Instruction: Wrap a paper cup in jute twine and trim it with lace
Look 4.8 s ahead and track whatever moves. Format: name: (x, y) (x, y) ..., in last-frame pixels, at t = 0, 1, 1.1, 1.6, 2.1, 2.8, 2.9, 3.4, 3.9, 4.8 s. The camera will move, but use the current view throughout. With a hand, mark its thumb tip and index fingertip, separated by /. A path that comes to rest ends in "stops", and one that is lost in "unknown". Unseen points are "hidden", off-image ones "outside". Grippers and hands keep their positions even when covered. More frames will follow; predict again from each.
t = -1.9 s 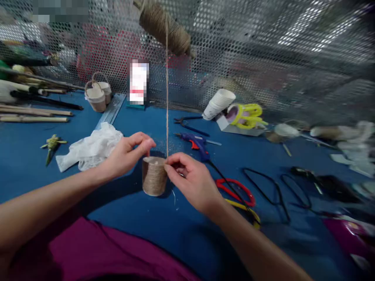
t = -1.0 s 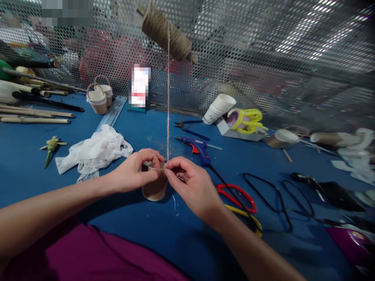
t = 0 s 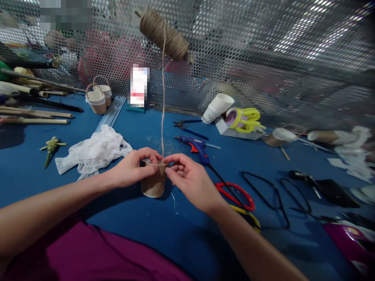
red and yellow handled scissors: (226, 201) (226, 201) (226, 201) (219, 195) (219, 196) (218, 196) (214, 196) (227, 188) (203, 190) (202, 187)
left hand: (158, 167)/(154, 169) (157, 166)/(152, 168) (158, 166)/(153, 168) (157, 166)/(152, 170) (156, 167)/(149, 170) (158, 167)/(151, 171) (159, 167)/(152, 170) (159, 168)/(150, 172) (161, 169)/(153, 164) (169, 176)/(164, 158)
right hand: (166, 169)/(163, 163) (189, 155)/(193, 155) (196, 187)/(197, 179) (237, 212)/(215, 186) (255, 214)/(244, 209) (237, 212)/(218, 185) (231, 210)/(215, 182) (215, 196)/(208, 174) (189, 203)/(191, 183) (187, 199)/(191, 180)

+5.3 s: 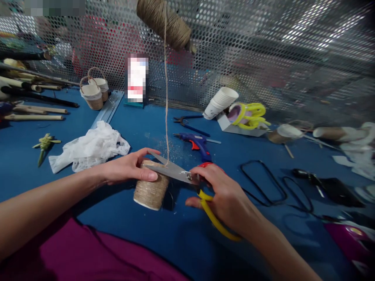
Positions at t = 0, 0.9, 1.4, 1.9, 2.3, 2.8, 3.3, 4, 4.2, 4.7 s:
twine-wrapped paper cup: (151, 187) (152, 185) (155, 171) (155, 178) (159, 174) (152, 170) (151, 177) (152, 180) (152, 177) (151, 168)
red and yellow handled scissors: (200, 186) (201, 189) (193, 180) (199, 194) stops
left hand: (162, 176)/(163, 156) (159, 179)/(162, 155) (160, 185)/(162, 143) (163, 189)/(164, 148) (167, 176)/(168, 161) (166, 177)/(160, 162) (163, 181)/(159, 168) (162, 178)/(163, 172) (156, 168)/(165, 173) (158, 169)/(158, 152)
right hand: (185, 196)/(189, 177) (185, 194)/(190, 182) (191, 187)/(187, 176) (166, 171)/(168, 181) (175, 157)/(176, 168) (167, 157)/(170, 170) (167, 160)/(167, 169) (170, 163)/(168, 170) (173, 159)/(163, 161) (164, 167)/(163, 151)

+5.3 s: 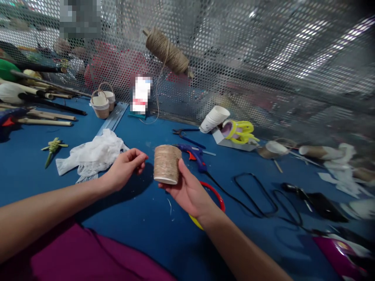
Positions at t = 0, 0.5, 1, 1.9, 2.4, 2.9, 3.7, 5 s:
twine-wrapped paper cup: (167, 165) (163, 168) (160, 174) (152, 160) (158, 162) (161, 152) (159, 152) (162, 152)
red and yellow handled scissors: (205, 197) (205, 197) (205, 197) (220, 203) (223, 210) stops
white lace strip: hidden hidden hidden hidden hidden (123, 149) (143, 172) (141, 200)
left hand: (149, 154)/(145, 160) (161, 178)/(159, 164) (162, 193)/(158, 163) (158, 173)/(151, 151) (144, 169)/(150, 144) (115, 148)/(115, 151) (135, 146)/(130, 149) (158, 167)/(154, 141)
right hand: (179, 157)/(165, 157) (168, 168)/(160, 158) (151, 189)/(160, 162) (212, 195)/(208, 192) (155, 172)/(162, 143) (161, 158)/(170, 134) (141, 183)/(138, 188) (193, 159)/(196, 157)

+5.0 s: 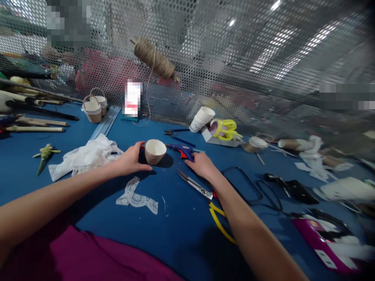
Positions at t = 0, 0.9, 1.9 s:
twine-wrapped paper cup: (155, 152) (143, 161) (145, 163)
blue hot glue gun: (184, 151) (201, 168) (196, 172)
left hand: (151, 167)/(146, 142) (143, 150)/(142, 154) (144, 152)/(147, 158)
right hand: (185, 158)/(187, 156) (185, 175)/(186, 182) (179, 176)/(183, 180)

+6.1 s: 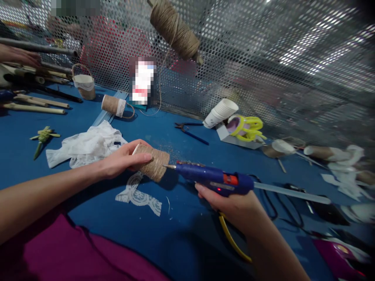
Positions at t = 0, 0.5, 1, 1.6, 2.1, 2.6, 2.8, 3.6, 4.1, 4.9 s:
right hand: (197, 182)/(199, 192) (196, 180)/(199, 190) (195, 180)/(193, 187) (193, 183)/(190, 182) (194, 183)/(196, 188) (194, 182)/(202, 194) (194, 183)/(199, 190) (193, 182)/(200, 192) (192, 183)/(201, 195) (195, 177)/(203, 191)

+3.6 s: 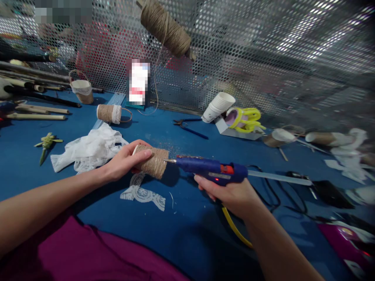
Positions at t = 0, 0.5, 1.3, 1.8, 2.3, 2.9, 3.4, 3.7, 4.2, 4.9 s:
left hand: (152, 151)/(152, 152) (152, 151)/(151, 152) (153, 158)/(153, 151) (154, 159)/(153, 149) (153, 161)/(154, 149) (153, 160)/(153, 149) (154, 158)/(153, 149) (155, 159)/(154, 150) (153, 150)/(153, 150) (155, 154)/(153, 152)
right hand: (193, 176)/(201, 186) (193, 177)/(202, 189) (196, 171)/(204, 185) (198, 172)/(209, 186) (198, 171)/(208, 185) (197, 168)/(205, 184) (194, 176)/(202, 187) (196, 171)/(202, 183) (193, 178)/(202, 187) (195, 174)/(202, 184)

